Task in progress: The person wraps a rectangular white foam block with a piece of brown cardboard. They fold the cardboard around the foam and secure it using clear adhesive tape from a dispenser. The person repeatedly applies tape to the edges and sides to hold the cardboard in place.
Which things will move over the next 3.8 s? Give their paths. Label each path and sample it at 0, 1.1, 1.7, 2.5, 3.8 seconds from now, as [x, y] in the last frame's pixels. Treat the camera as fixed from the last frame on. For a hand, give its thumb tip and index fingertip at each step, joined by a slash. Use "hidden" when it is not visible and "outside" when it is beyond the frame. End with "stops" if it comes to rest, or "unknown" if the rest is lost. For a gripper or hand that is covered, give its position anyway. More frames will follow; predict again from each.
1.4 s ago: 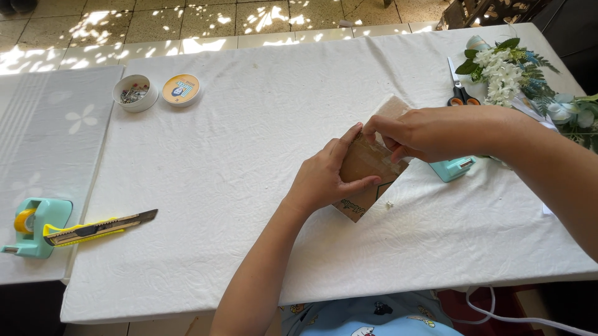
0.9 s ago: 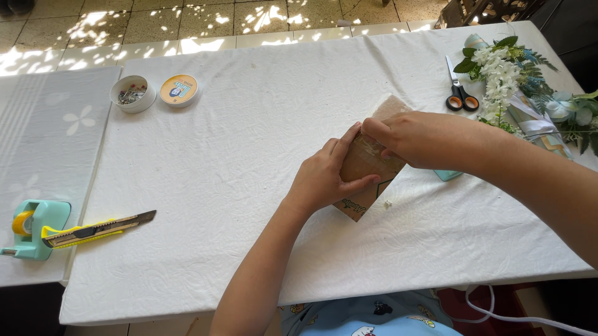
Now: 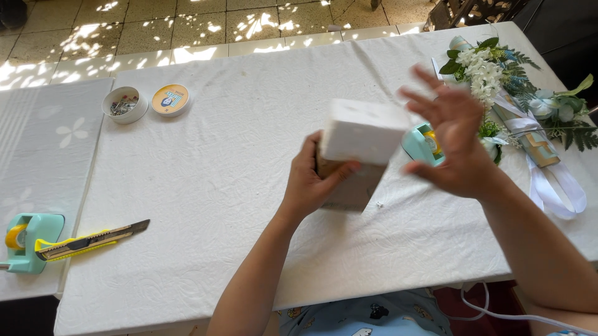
white foam block wrapped in brown cardboard: [360, 154] [351, 155] [321, 138] [312, 134] [316, 131]
mint green tape dispenser with yellow tape: [423, 145] [423, 145] [423, 145] [482, 168] outside
small pale blue flower sprig with leaves: [491, 146] [491, 146] [491, 146] [491, 146] [446, 165]
left hand: [354, 167]/[334, 137] [344, 163]/[328, 127] [331, 166]/[303, 131] [330, 159]/[295, 125] [324, 145]/[296, 119]
right hand: [406, 171]/[439, 92] [356, 189]/[358, 162] [420, 157]/[453, 113] [471, 198]/[545, 159] [485, 174]/[480, 160]

